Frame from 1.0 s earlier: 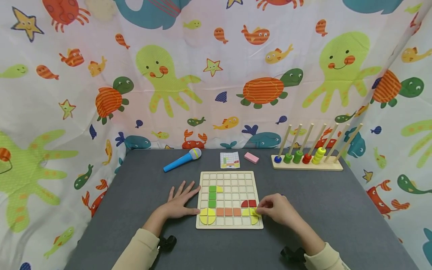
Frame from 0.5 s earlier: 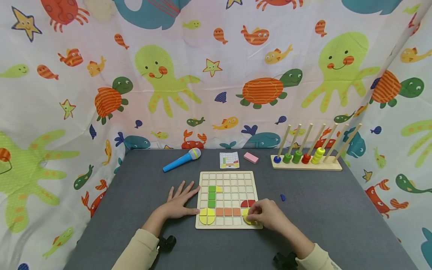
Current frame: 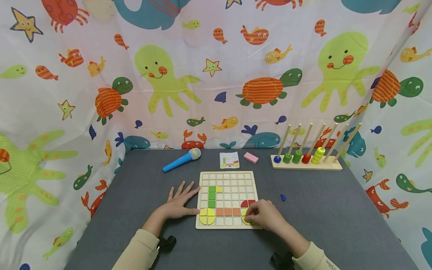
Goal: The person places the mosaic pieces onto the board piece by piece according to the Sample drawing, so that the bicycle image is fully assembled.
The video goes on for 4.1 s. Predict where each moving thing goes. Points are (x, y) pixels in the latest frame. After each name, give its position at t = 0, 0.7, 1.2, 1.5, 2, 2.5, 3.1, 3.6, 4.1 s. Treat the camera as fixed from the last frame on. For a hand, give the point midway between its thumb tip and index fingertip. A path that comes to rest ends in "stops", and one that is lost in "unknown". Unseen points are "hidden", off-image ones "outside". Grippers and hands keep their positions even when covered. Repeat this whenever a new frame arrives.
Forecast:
small dark blue mosaic piece: (283, 197) (283, 197) (283, 197) (283, 197) (283, 197) (284, 196) (266, 198) (249, 205) (233, 215)
right hand: (247, 218) (255, 208) (269, 197) (278, 193) (284, 194) (284, 197) (269, 197) (253, 203) (237, 213)

